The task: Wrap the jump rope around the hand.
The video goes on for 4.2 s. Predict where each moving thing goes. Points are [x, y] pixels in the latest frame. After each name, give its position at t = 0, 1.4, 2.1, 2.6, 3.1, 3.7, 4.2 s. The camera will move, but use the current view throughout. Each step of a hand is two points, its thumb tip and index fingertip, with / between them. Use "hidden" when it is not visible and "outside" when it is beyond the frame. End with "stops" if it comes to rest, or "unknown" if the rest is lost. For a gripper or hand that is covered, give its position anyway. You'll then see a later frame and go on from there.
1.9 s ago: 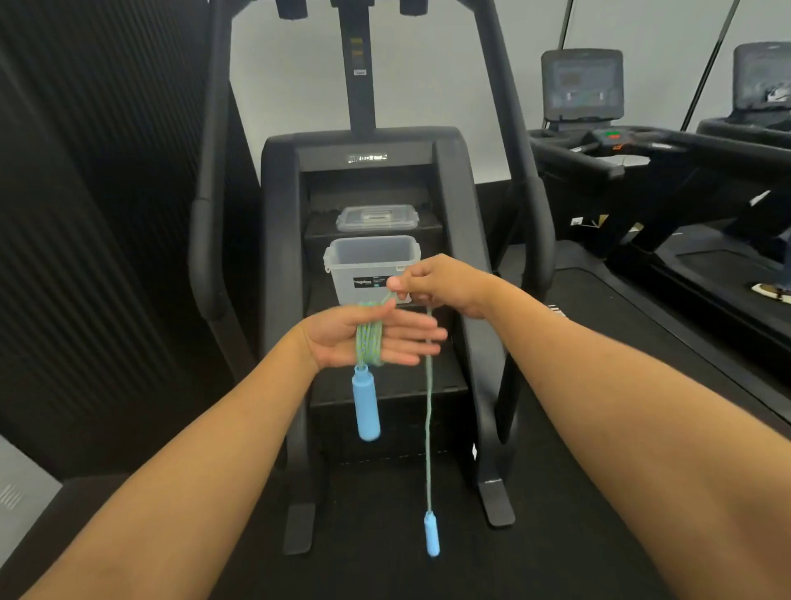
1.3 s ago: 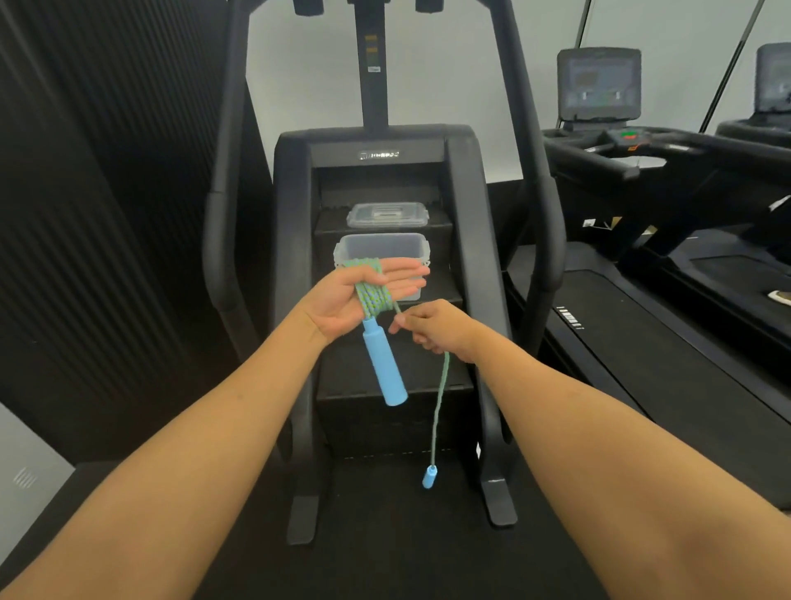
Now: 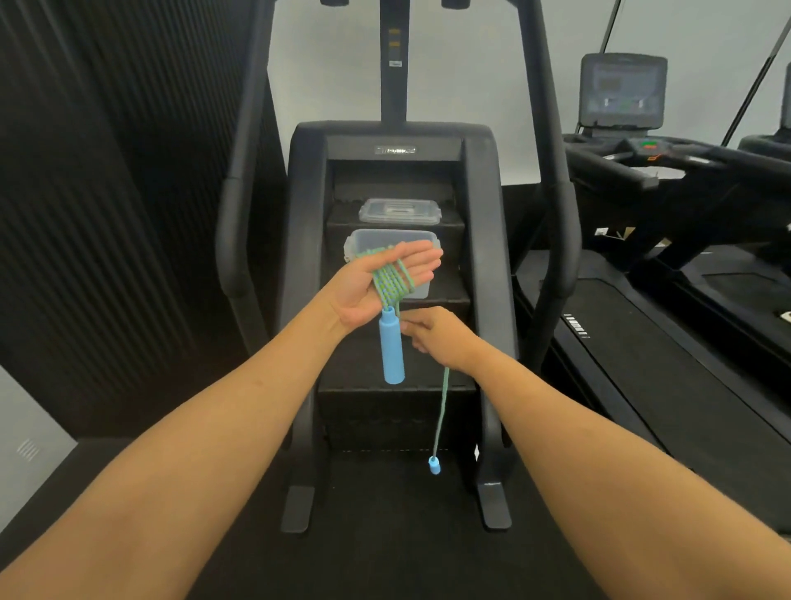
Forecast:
green jump rope with blue handles: [391, 285] [401, 332] [421, 304] [399, 305] [413, 334] [410, 294] [402, 330]
left hand: [406, 251]/[430, 249] [405, 256]/[455, 336] [444, 256]/[484, 273] [378, 231]/[439, 282] [410, 251]/[483, 331] [394, 229]/[443, 267] [436, 258]/[447, 347]
right hand: [399, 323]/[388, 326] [402, 289]/[425, 305] [435, 275]/[425, 294] [413, 324]/[420, 339] [429, 286]/[436, 309] [414, 332]/[412, 346] [414, 327]/[423, 309]

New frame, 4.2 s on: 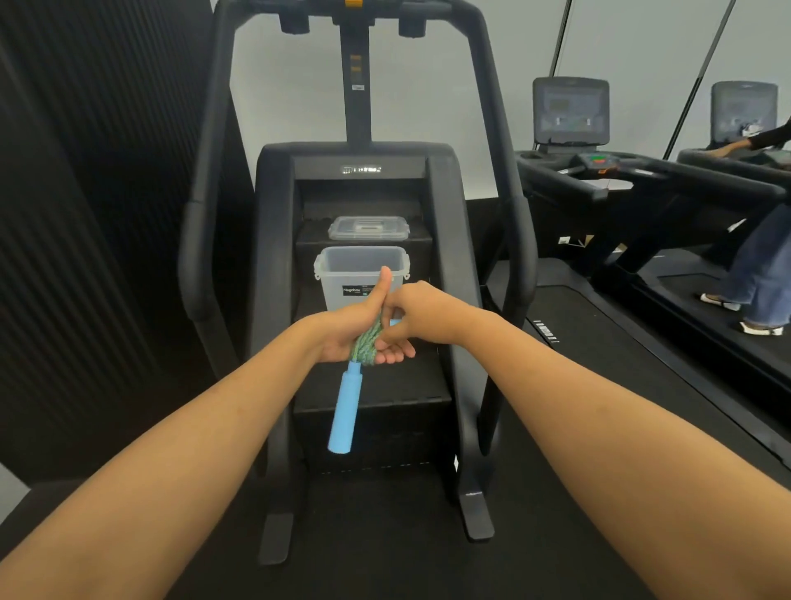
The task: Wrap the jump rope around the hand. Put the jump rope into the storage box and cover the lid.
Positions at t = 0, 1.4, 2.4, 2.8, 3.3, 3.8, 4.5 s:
green jump rope with blue handles: [366, 345] [368, 354] [394, 324] [403, 321] [388, 276] [372, 219] [367, 220]
left hand: [394, 274]/[411, 359] [382, 347]/[381, 355] [389, 317]/[393, 310] [395, 311]/[396, 305] [384, 273]/[379, 269] [370, 223]/[371, 222] [364, 226]/[365, 224]
right hand: [377, 342]/[385, 324] [379, 332]/[381, 347] [395, 316]/[401, 323] [403, 316]/[409, 317] [392, 269]/[398, 278] [375, 219]/[380, 226] [368, 227]/[368, 235]

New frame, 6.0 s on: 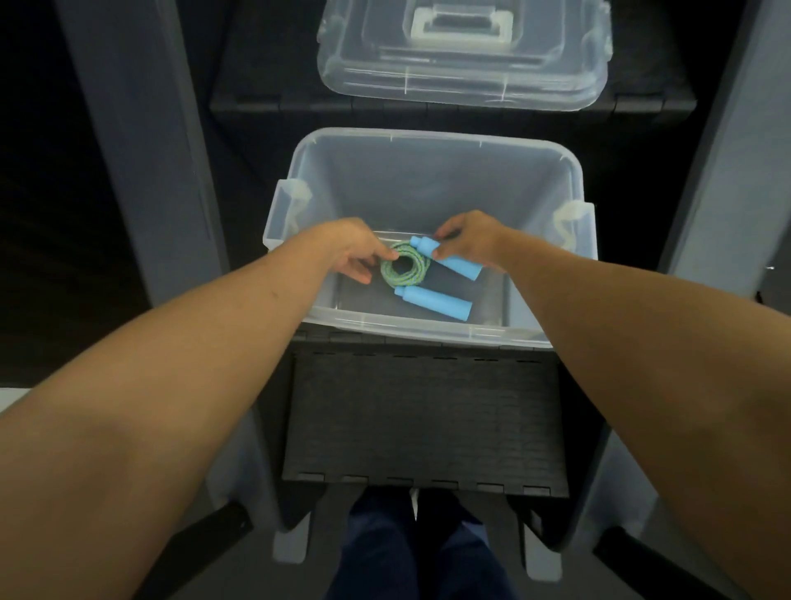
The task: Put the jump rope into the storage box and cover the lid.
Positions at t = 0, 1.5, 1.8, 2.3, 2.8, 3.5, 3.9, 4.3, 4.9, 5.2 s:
green jump rope with blue handles: [407, 267] [412, 242] [413, 241] [412, 244] [412, 244] [412, 244] [412, 244] [412, 244] hidden hidden
clear plastic box lid with white handle: [463, 31] [463, 31] [463, 31] [463, 31] [463, 31] [458, 34] [448, 59] [431, 147] [427, 221] [425, 216]
left hand: [399, 260]/[384, 256] [395, 230]/[393, 227] [411, 218]/[403, 217] [402, 52]/[398, 68] outside outside/[322, 20] [332, 25]/[307, 53] [299, 116]/[280, 135] [290, 191]/[284, 212] [314, 177]/[292, 124]
right hand: [434, 256]/[436, 238] [446, 234]/[446, 224] [457, 241]/[456, 221] [505, 56]/[479, 57] outside [539, 15]/[581, 19] [538, 21]/[566, 34] [522, 111]/[557, 118] [524, 184]/[575, 172] [509, 183]/[539, 125]

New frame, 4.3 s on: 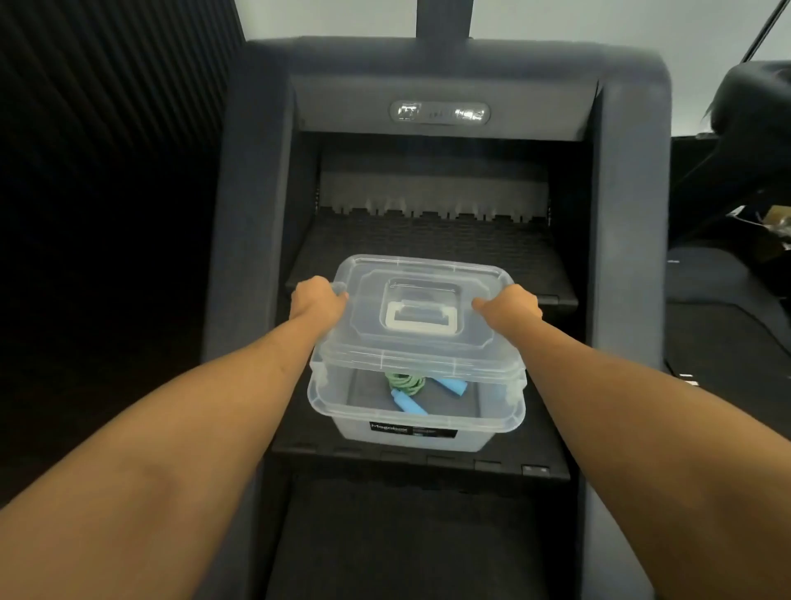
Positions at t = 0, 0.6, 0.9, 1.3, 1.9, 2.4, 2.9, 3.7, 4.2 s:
clear plastic box lid with white handle: [420, 315] [417, 359] stops
left hand: [343, 294]/[329, 303] [330, 335]/[323, 348] [347, 328]/[338, 298] [365, 325]/[356, 302] [337, 319]/[314, 339] [339, 320]/[327, 344] [405, 323]/[402, 296] [447, 343]/[451, 325] [447, 343]/[451, 324]
right hand: [473, 300]/[496, 304] [477, 340]/[510, 335] [468, 339]/[483, 308] [458, 341]/[467, 304] [418, 336]/[436, 307] [419, 336]/[436, 307] [438, 330]/[458, 307] [502, 332]/[531, 354] [501, 336]/[522, 347]

